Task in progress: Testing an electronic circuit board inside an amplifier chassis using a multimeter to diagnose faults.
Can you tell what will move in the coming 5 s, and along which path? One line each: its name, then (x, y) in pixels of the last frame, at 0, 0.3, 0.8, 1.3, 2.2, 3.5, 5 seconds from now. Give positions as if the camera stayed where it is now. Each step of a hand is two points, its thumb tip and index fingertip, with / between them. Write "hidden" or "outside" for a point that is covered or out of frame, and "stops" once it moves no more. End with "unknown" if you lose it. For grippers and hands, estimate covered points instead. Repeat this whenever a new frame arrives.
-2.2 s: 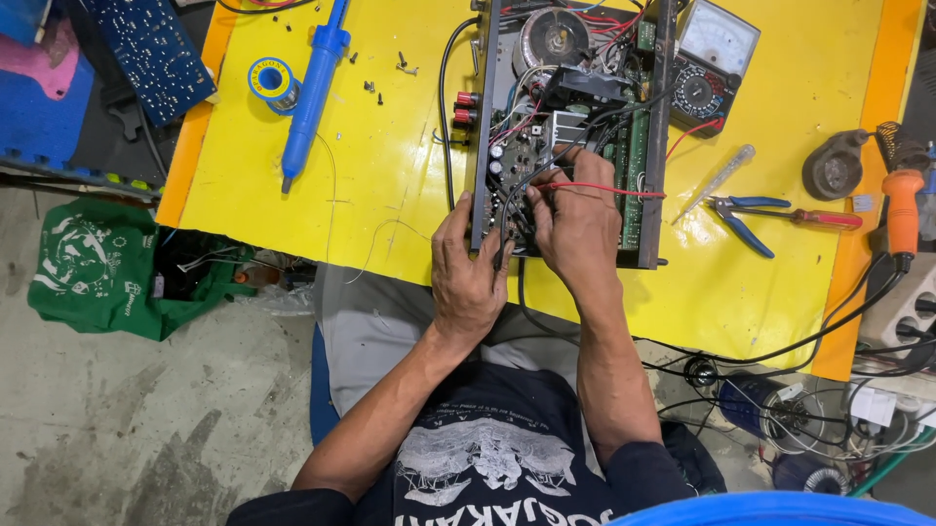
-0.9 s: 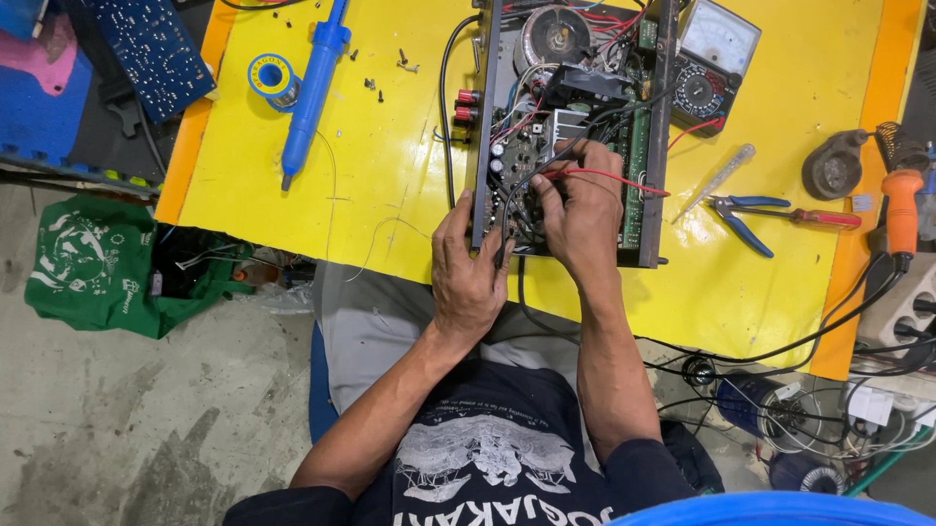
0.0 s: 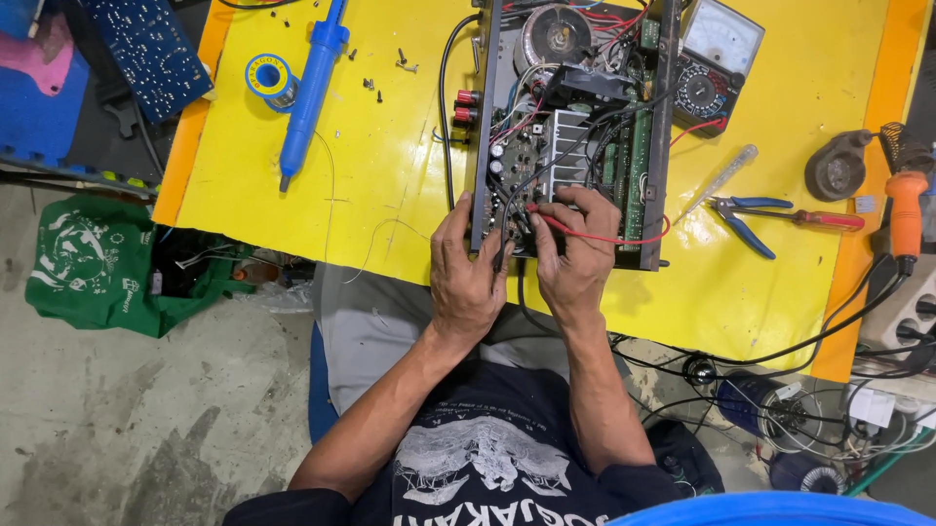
red multimeter probe: (543, 215) (546, 216) (544, 211) (543, 214) (540, 212) (533, 233) (534, 230)
right hand: (538, 212)/(544, 206) (537, 210)/(542, 205) (540, 208)/(545, 206) (539, 208)/(542, 207) (535, 206)/(539, 205) (527, 229)/(535, 226) (530, 227)/(536, 223)

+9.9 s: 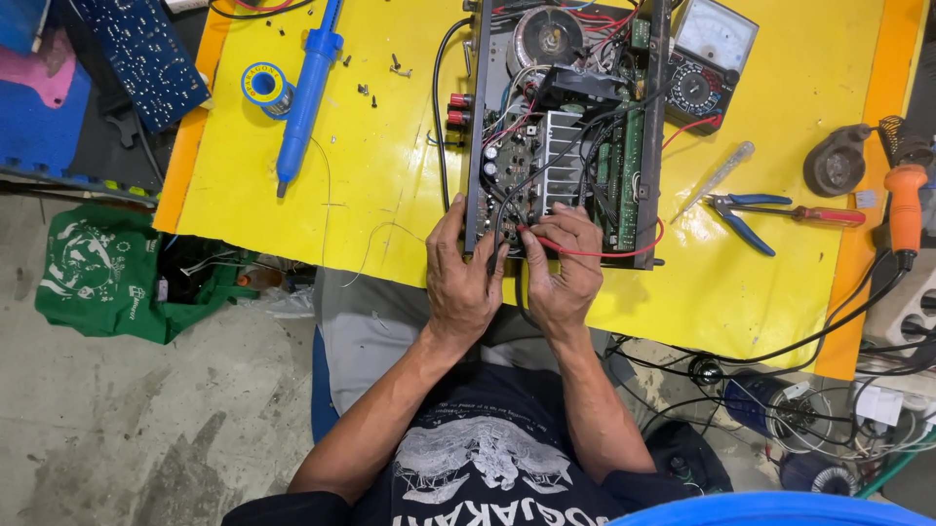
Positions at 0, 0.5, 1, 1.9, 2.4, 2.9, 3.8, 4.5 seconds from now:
red multimeter probe: (535, 237) (536, 237) (540, 240) (542, 241) (539, 240) (553, 205) (538, 195) (535, 196)
black multimeter probe: (493, 256) (492, 256) (488, 255) (490, 256) (495, 250) (493, 172) (514, 129) (515, 132)
left hand: (507, 243)/(498, 234) (508, 244)/(498, 238) (508, 241)/(499, 236) (509, 244)/(502, 237) (509, 245)/(504, 237) (518, 167)/(513, 159) (524, 151)/(510, 149) (523, 157)/(509, 155)
right hand: (526, 230)/(533, 231) (526, 230)/(533, 231) (527, 231)/(535, 232) (527, 232)/(535, 232) (529, 237)/(536, 236) (548, 202)/(551, 195) (531, 192)/(536, 188) (527, 190)/(533, 185)

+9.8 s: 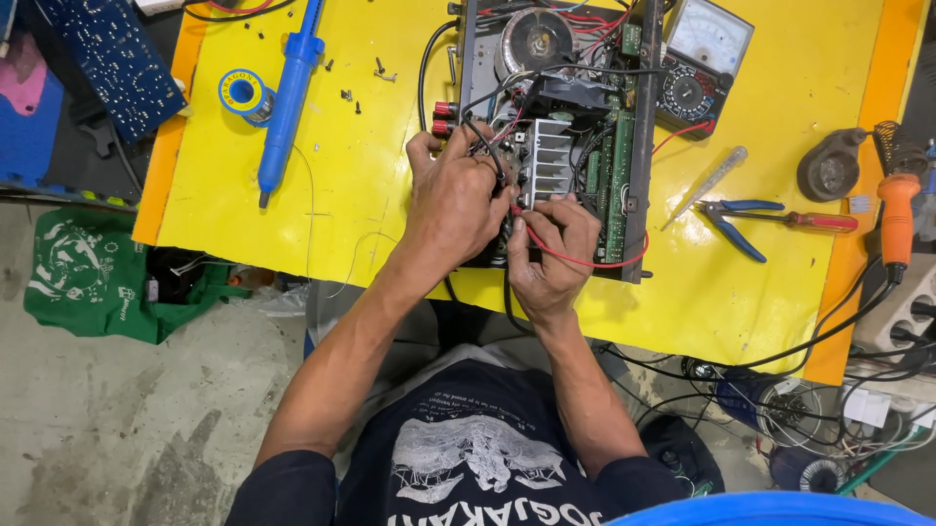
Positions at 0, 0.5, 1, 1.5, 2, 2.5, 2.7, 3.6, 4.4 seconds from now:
right hand: (520, 217)/(523, 214) (510, 223)/(514, 218) (509, 221)/(514, 214) (506, 220)/(513, 212) (506, 218)/(513, 210) (506, 218)/(513, 212) (508, 225)/(513, 219) (506, 233)/(503, 229) (510, 225)/(511, 215)

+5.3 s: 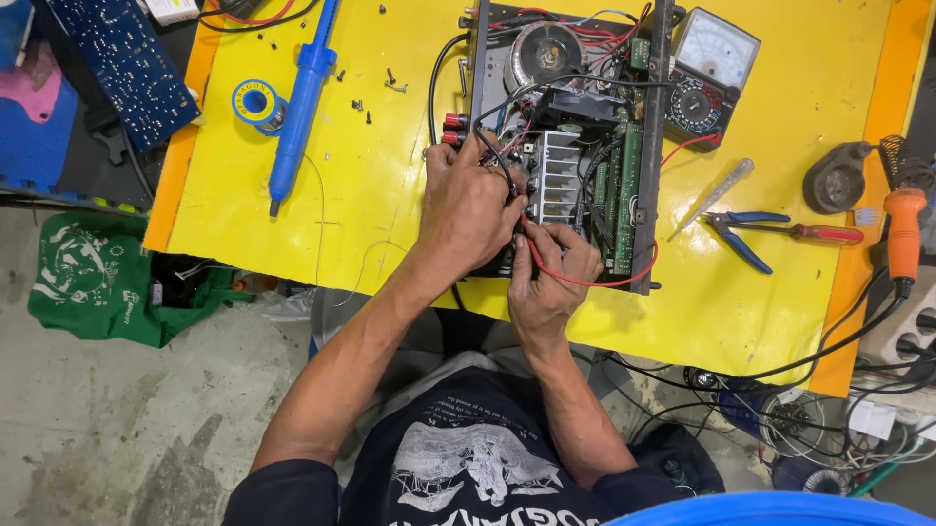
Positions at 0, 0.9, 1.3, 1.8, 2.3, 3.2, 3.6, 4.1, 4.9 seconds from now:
red multimeter probe: (528, 238) (531, 258) stops
black multimeter probe: (510, 184) (489, 274) (482, 272) (485, 270) (487, 269) (484, 262) stops
left hand: (519, 202)/(516, 200) (504, 263)/(494, 256) (506, 258)/(492, 256) (507, 259)/(498, 257) (509, 256)/(501, 260) (505, 250)/(497, 247) stops
right hand: (524, 235)/(528, 225) (531, 270)/(539, 266) stops

